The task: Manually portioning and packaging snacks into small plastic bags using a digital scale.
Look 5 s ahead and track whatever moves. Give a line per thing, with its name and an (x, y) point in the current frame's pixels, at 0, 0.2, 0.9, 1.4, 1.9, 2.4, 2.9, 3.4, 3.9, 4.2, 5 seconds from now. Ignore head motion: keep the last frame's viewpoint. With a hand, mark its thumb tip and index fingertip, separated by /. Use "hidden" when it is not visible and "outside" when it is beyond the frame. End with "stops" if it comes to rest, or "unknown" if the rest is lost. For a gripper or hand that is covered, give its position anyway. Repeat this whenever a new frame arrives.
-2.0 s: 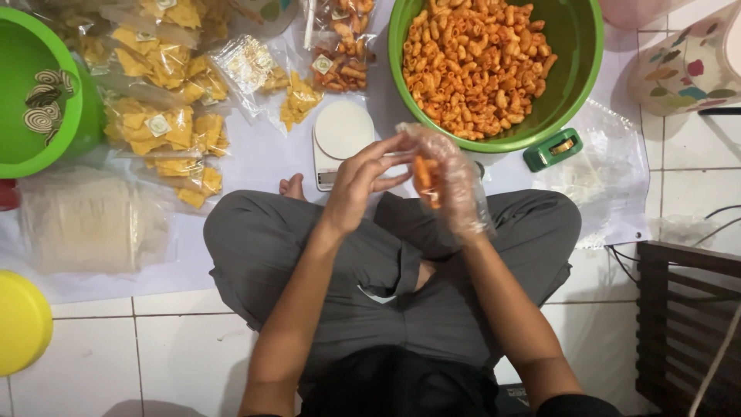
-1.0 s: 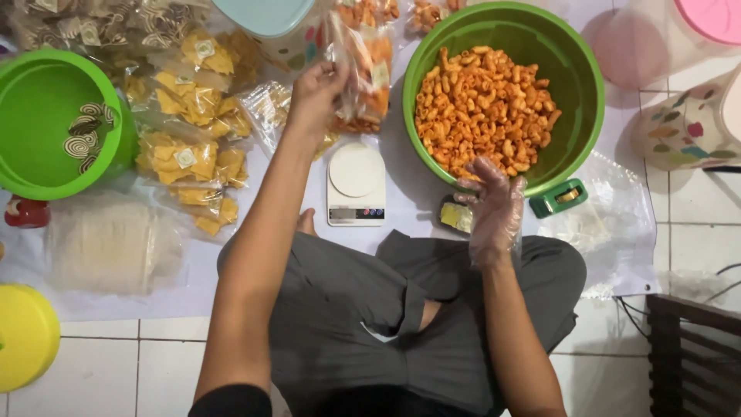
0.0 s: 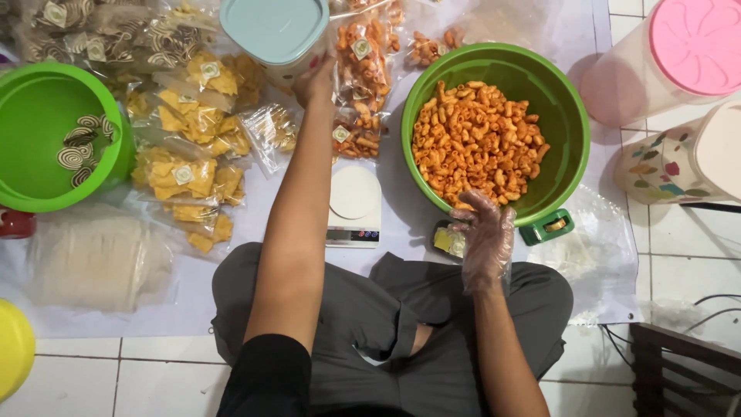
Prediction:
left hand: (331, 56)/(328, 59) (335, 59)/(327, 64) (311, 93)/(298, 101) (375, 212)/(370, 203) (384, 213)/(384, 217) (386, 213)/(386, 217) (386, 214)/(379, 209) (386, 224)/(386, 220) (385, 224)/(387, 224) (386, 221)/(388, 222) (391, 228)/(393, 225)
right hand: (512, 211)/(470, 194) (512, 211)/(469, 194) (517, 211)/(469, 192) (554, 221)/(502, 199) (551, 222)/(497, 203) (547, 219)/(494, 202) (566, 224)/(509, 203) (613, 274)/(621, 264) (569, 261)/(582, 251) (588, 250)/(590, 252) (635, 253)/(633, 251)

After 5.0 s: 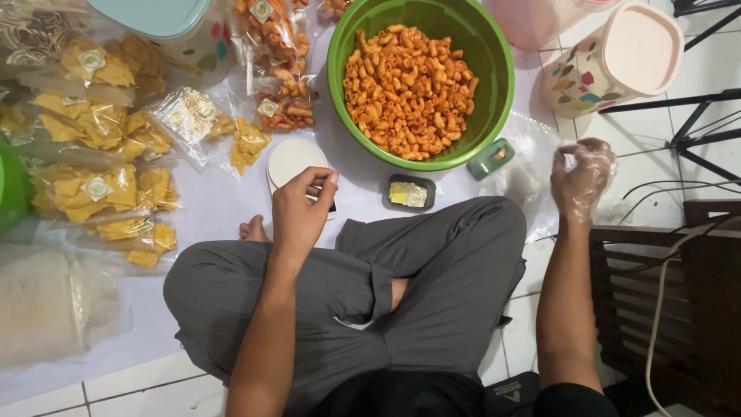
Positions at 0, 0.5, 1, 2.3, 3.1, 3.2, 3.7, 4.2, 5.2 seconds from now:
small clear plastic bag: (523, 162) (527, 159) (538, 159) (646, 168) (364, 119) (355, 109) (339, 106) (339, 105) (357, 178)
left hand: (334, 183)/(335, 179) (334, 184)/(334, 179) (392, 199)/(392, 193) (504, 175)/(495, 181) (314, 111)/(323, 101) (298, 110)/(307, 100) (278, 113)/(286, 101) (286, 114)/(279, 102) (353, 158)/(353, 162)
right hand: (560, 155)/(558, 153) (583, 151)/(584, 148) (610, 149)/(617, 148) (705, 176)/(720, 167) (408, 175)/(414, 167) (406, 170)/(410, 162) (390, 139)/(404, 139) (395, 132)/(399, 139) (365, 149)/(368, 136)

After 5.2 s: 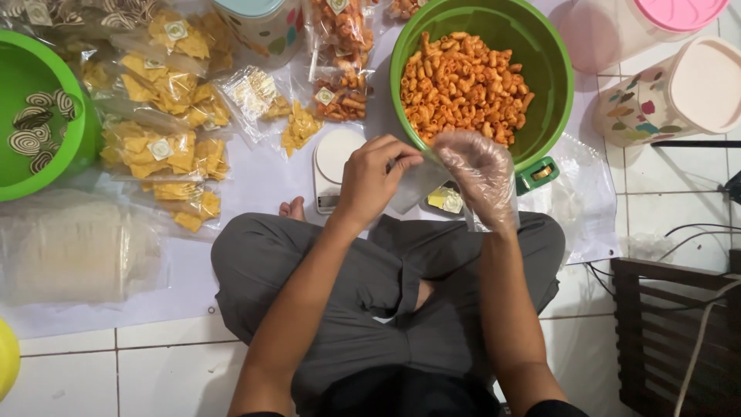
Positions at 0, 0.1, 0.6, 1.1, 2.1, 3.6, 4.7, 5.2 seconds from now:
small clear plastic bag: (419, 180) (419, 179) (427, 179) (421, 178) (421, 167) (420, 157) (413, 157) (412, 172)
left hand: (419, 160)/(418, 164) (421, 167)/(411, 164) (414, 149)/(427, 143) (425, 150)/(410, 162) (424, 158)/(419, 155) (402, 155)/(411, 141) (406, 155)/(399, 156) (390, 165)/(388, 164)
right hand: (432, 153)/(435, 141) (437, 162)/(440, 151) (466, 136)/(459, 157) (434, 160)/(440, 159) (412, 176)/(432, 165) (423, 157)/(449, 129) (427, 158)/(432, 139) (449, 114)/(458, 74)

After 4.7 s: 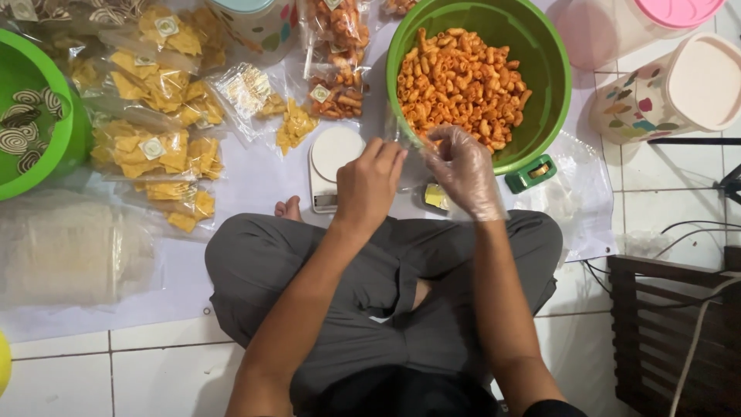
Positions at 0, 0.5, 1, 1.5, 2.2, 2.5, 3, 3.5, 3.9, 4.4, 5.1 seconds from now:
small clear plastic bag: (411, 156) (410, 172) (401, 170) (408, 171) (408, 180) (408, 183) (410, 180) stops
handful of orange snacks: hidden hidden hidden (483, 109) (417, 182) (415, 177) (400, 186) (401, 183) (403, 184) (398, 185) hidden
left hand: (404, 154)/(397, 155) (388, 164)/(385, 163) (385, 160)/(381, 158) (391, 154)/(387, 157) (398, 157)/(398, 160) stops
right hand: (424, 158)/(430, 138) (446, 113)/(456, 73) (458, 122)/(453, 116) (475, 109)/(477, 101) (424, 193)/(400, 169) (418, 194)/(405, 172) (441, 150)/(431, 139) (432, 115)/(442, 73) (452, 134)/(450, 131) (454, 128)/(461, 127) (445, 156)/(455, 128)

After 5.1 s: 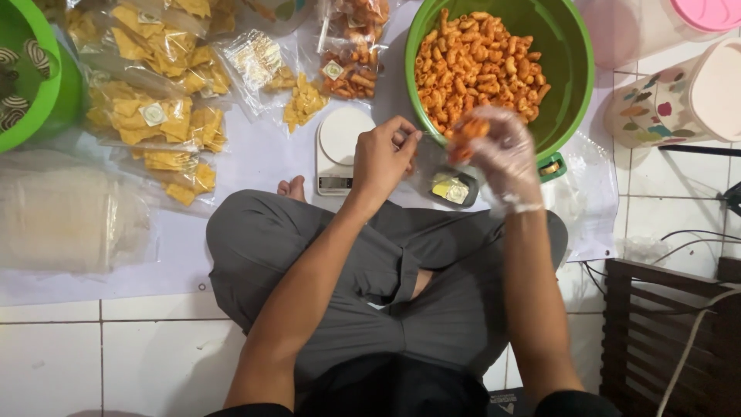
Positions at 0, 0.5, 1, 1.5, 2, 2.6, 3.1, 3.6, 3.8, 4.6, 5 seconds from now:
small clear plastic bag: (424, 160) (422, 159) (429, 145) (441, 156) (416, 139) (396, 139) (349, 127) (342, 124) stops
handful of orange snacks: (468, 137) (457, 162) hidden hidden hidden hidden hidden hidden hidden hidden hidden
left hand: (417, 138)/(416, 142) (416, 136)/(415, 140) (394, 121)/(404, 104) (431, 144)/(428, 138) (402, 117)/(396, 115) (363, 107)/(360, 107) (309, 80)/(318, 68) (312, 77)/(323, 57) (301, 75)/(325, 56) (294, 77)/(322, 57) (321, 71)/(322, 66)
right hand: (463, 142)/(475, 112) (443, 167)/(437, 156) (450, 159)/(450, 155) (500, 177)/(504, 91) (434, 182)/(433, 158) (425, 183)/(421, 162) (370, 169)/(370, 155) (390, 164)/(393, 162) (395, 164)/(400, 165) stops

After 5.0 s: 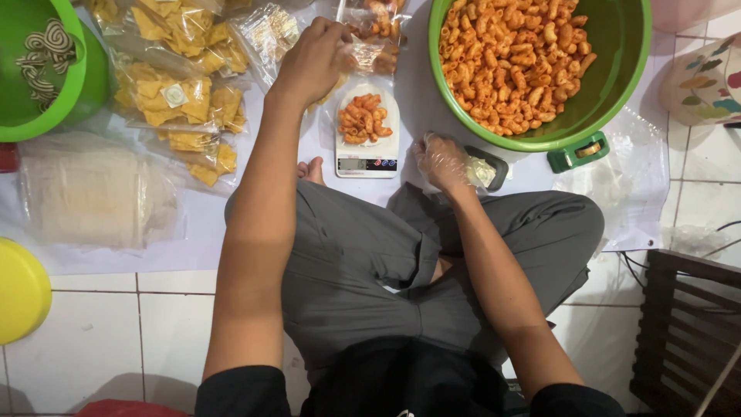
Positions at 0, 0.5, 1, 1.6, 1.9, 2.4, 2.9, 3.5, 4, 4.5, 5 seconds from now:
small clear plastic bag: (366, 105) (369, 96) (436, 118) (425, 122) (425, 122) (429, 127) (438, 137) (436, 148) (422, 165) (409, 150) (409, 119)
small paper label: hidden hidden hidden hidden (480, 179) (487, 149) (492, 131) hidden hidden hidden (419, 110)
left hand: (344, 49)/(345, 43) (355, 61)/(371, 48) (403, 119)/(433, 101) (404, 124)/(420, 112) (411, 123)/(422, 112) (429, 133)/(433, 130) (434, 144)/(434, 141) (441, 140)/(447, 142) (454, 137)/(461, 149) (454, 142)/(465, 159) (489, 151)/(491, 163)
right hand: (417, 149)/(424, 152) (469, 178)/(465, 170) (483, 176)/(489, 171) (482, 174)/(487, 173) (482, 187)/(484, 179) (502, 160)/(504, 155) (501, 134)/(504, 124) (464, 139)/(462, 133) (424, 172)/(426, 162) (425, 171)/(435, 147) (428, 176)/(434, 155)

